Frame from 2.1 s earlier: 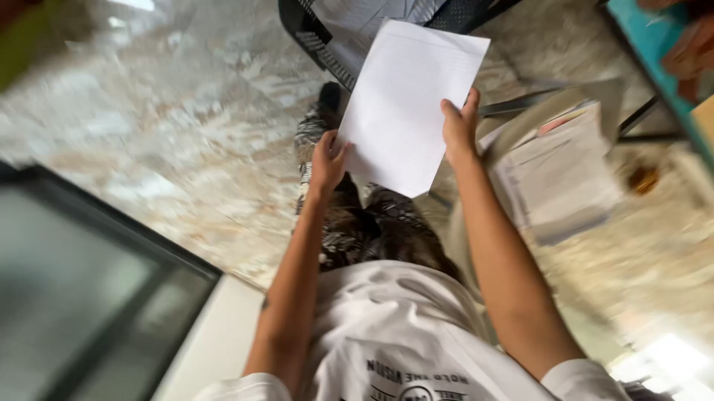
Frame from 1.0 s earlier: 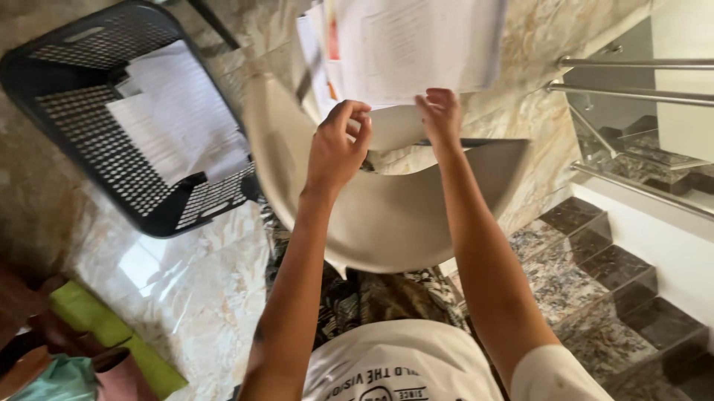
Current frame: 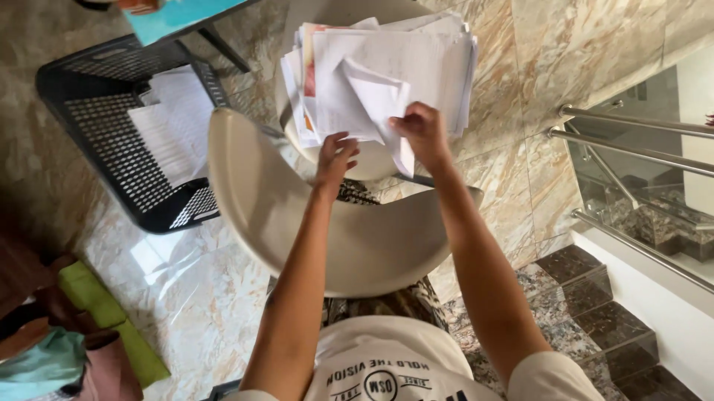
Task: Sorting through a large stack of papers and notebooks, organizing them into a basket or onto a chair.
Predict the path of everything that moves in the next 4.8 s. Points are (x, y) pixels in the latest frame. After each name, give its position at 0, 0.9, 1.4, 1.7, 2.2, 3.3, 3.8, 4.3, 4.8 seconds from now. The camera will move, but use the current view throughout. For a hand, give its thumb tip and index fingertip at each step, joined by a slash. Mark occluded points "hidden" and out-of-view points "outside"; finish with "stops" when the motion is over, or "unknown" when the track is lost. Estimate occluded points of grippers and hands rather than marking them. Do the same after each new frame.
folded white paper with notes: (379, 106) (304, 102) (296, 159) (218, 164) (195, 105) stops
handwritten lined sheets: hidden (392, 77) (392, 77) (392, 77) (392, 77) (392, 77) (394, 75) (400, 74) (376, 137)
left hand: (353, 142)/(348, 134) (239, 204)/(235, 188) (207, 274)/(181, 249) (152, 236)/(149, 223) (163, 224)/(129, 209) (334, 123)/(330, 110) (335, 119)/(312, 108) (324, 115)/(306, 114) (355, 150)/(356, 148)
right hand: (395, 124)/(402, 127) (366, 208)/(377, 198) (276, 225)/(246, 211) (171, 221)/(144, 223) (176, 210)/(203, 200) (412, 122)/(416, 118) (425, 114)/(463, 103) (442, 124)/(446, 122) (401, 191)/(404, 181)

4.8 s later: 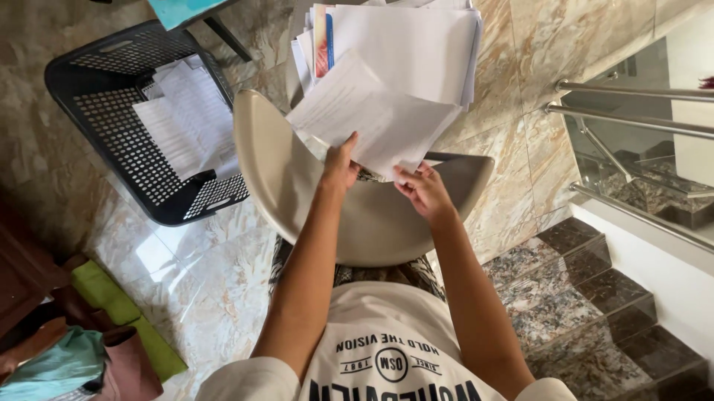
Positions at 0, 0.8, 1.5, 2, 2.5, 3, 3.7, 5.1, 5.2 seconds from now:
handwritten lined sheets: (374, 117) (291, 188) (235, 156) (208, 181) (225, 165) (230, 178) (170, 148) (194, 146) (186, 134)
single lined sheet: hidden hidden hidden hidden hidden hidden (174, 160) (204, 170) (148, 198)
left hand: (354, 133)/(356, 133) (236, 220)/(202, 188) (168, 252)/(191, 244) (170, 236)/(175, 226) (157, 251)/(133, 231) (144, 234)/(128, 225) (231, 242)/(179, 227) (186, 237)/(187, 237) (219, 229)/(217, 236)
right hand: (403, 169)/(406, 161) (337, 182)/(333, 168) (295, 177)/(294, 171) (209, 215)/(206, 188) (254, 159)/(253, 130) (256, 182)/(242, 145) (217, 199)/(224, 182) (225, 197)/(242, 191) (182, 245)/(193, 214)

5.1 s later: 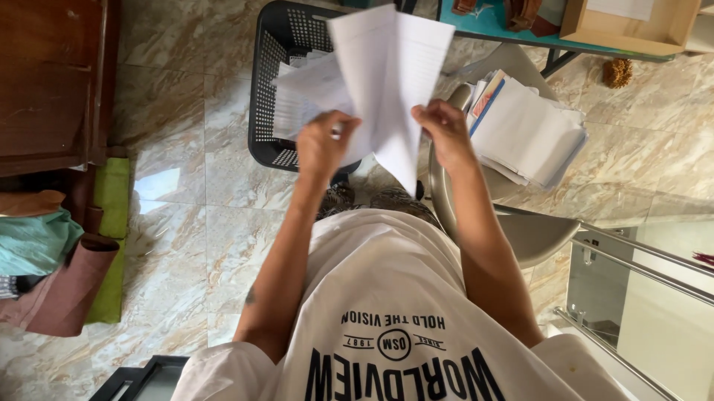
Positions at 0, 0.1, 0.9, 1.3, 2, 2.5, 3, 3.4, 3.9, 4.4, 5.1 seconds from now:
handwritten lined sheets: (351, 84) (357, 72) (283, 134) (290, 156) (317, 128) (305, 124) (320, 87) stops
single lined sheet: (418, 84) (400, 66) (369, 105) (307, 88) hidden hidden hidden hidden hidden hidden hidden
bundle of white papers with blue edges: (527, 128) (527, 128) (527, 128) (527, 128) (527, 128) (527, 128) (527, 128) (527, 128) (527, 128) (514, 139) (524, 137)
left hand: (356, 120)/(350, 122) (388, 129)/(377, 135) (273, 147)/(266, 142) (255, 141)/(221, 121) (286, 127)/(255, 95) (262, 151)/(220, 134) (296, 186)/(293, 180) (375, 140)/(376, 134) (476, 157)/(473, 148) (458, 138)/(453, 128) (454, 126)/(448, 130)
right hand: (414, 110)/(422, 117) (390, 111)/(398, 102) (386, 106)/(380, 106) (333, 99)/(344, 97) (302, 135)/(332, 99) (348, 111)/(352, 118) (322, 153)/(321, 134) (420, 156)/(416, 152) (531, 193)/(531, 191) (513, 183)/(532, 191) (541, 192)/(544, 191)

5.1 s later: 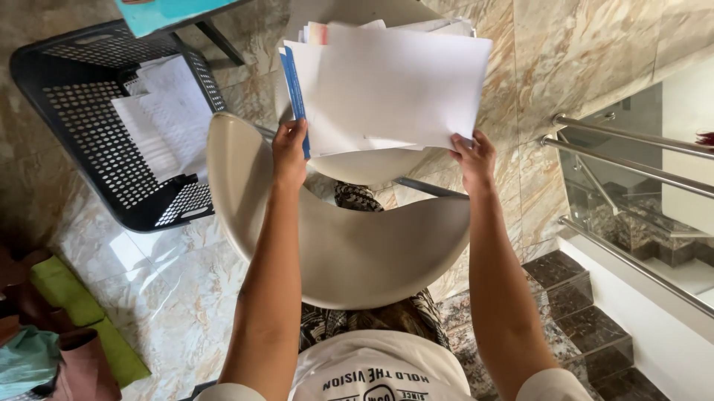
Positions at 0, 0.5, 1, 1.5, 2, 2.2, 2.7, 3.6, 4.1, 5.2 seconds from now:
bundle of white papers with blue edges: (388, 94) (319, 170) (264, 245) (300, 221) (265, 208) (276, 192) (298, 196) (240, 248) (204, 190) (136, 110)
left hand: (303, 122)/(303, 126) (273, 177)/(270, 160) (255, 297)/(241, 283) (290, 316)/(296, 302) (166, 284)/(171, 242) (100, 288)/(121, 255) (120, 310)/(130, 261) (175, 336)/(165, 298) (155, 244)/(143, 234) (230, 159)/(233, 151)
right hand: (455, 136)/(460, 131) (413, 217)/(405, 222) (279, 292)/(272, 268) (330, 279)/(333, 243) (334, 266)/(330, 233) (359, 256)/(359, 229) (387, 231)/(386, 214) (244, 258)/(225, 221) (187, 169)/(186, 143) (323, 163)/(325, 158)

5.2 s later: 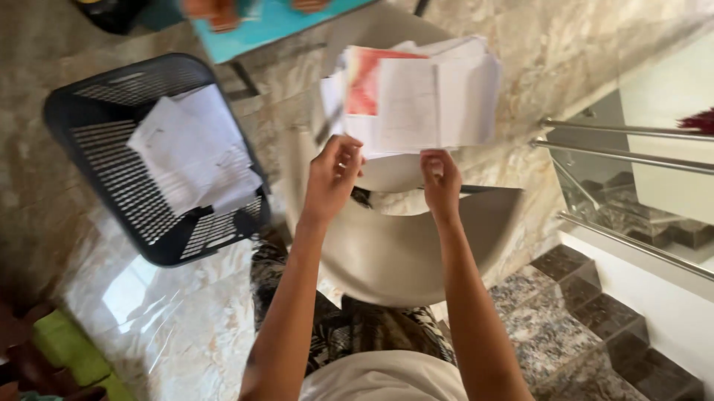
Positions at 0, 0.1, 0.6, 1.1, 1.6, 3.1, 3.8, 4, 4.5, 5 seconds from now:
folded white paper with notes: (464, 100) (464, 100) (457, 97) (477, 82) (421, 135) (302, 172) (264, 154) (297, 162) (315, 216) (289, 228)
left hand: (360, 155)/(359, 148) (396, 139)/(390, 128) (419, 132)/(412, 124) (449, 120)/(445, 120) (423, 165)/(412, 163) (303, 296)/(294, 282) (207, 283)/(204, 268) (262, 268)/(261, 256) (321, 306)/(341, 298) (270, 278)/(259, 273)
right hand: (422, 159)/(421, 155) (453, 140)/(455, 136) (474, 134)/(486, 128) (502, 127)/(498, 126) (443, 203)/(459, 202) (427, 162)/(396, 149) (392, 200)/(388, 181) (380, 211)/(377, 172) (336, 226)/(329, 195) (293, 247)/(277, 236)

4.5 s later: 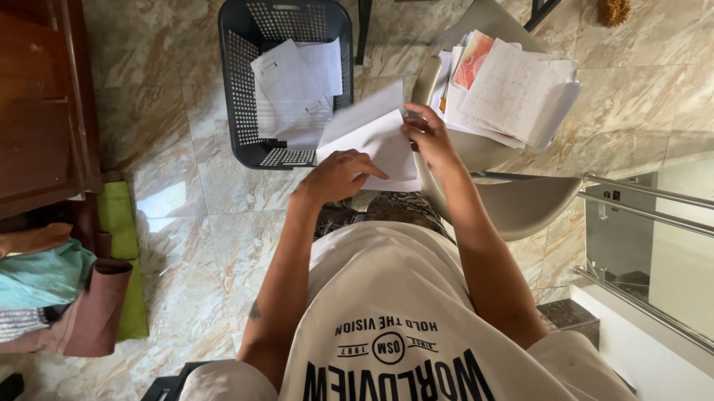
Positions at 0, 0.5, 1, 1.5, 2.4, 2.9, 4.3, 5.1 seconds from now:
folded white paper with notes: (370, 139) (335, 152) (316, 83) (316, 83) hidden hidden hidden hidden
handwritten white sheets: (519, 91) (519, 91) (519, 91) (519, 91) (516, 87) (534, 119) (284, 137) (274, 112)
single handwritten sheet: hidden hidden hidden hidden hidden hidden (369, 83) (207, 87)
left hand: (362, 179)/(382, 179) (313, 165)/(306, 157) (302, 129)/(277, 117) (454, 109)/(463, 97) (482, 136)/(481, 132) (488, 119)/(478, 124) (262, 141)/(252, 133) (284, 126)/(292, 128)
right hand: (402, 127)/(406, 104) (351, 139)/(344, 123) (388, 128)/(385, 120) (510, 137)/(508, 133) (539, 142)/(546, 140) (522, 166)/(523, 163) (405, 101)/(403, 91) (294, 116)/(291, 82)

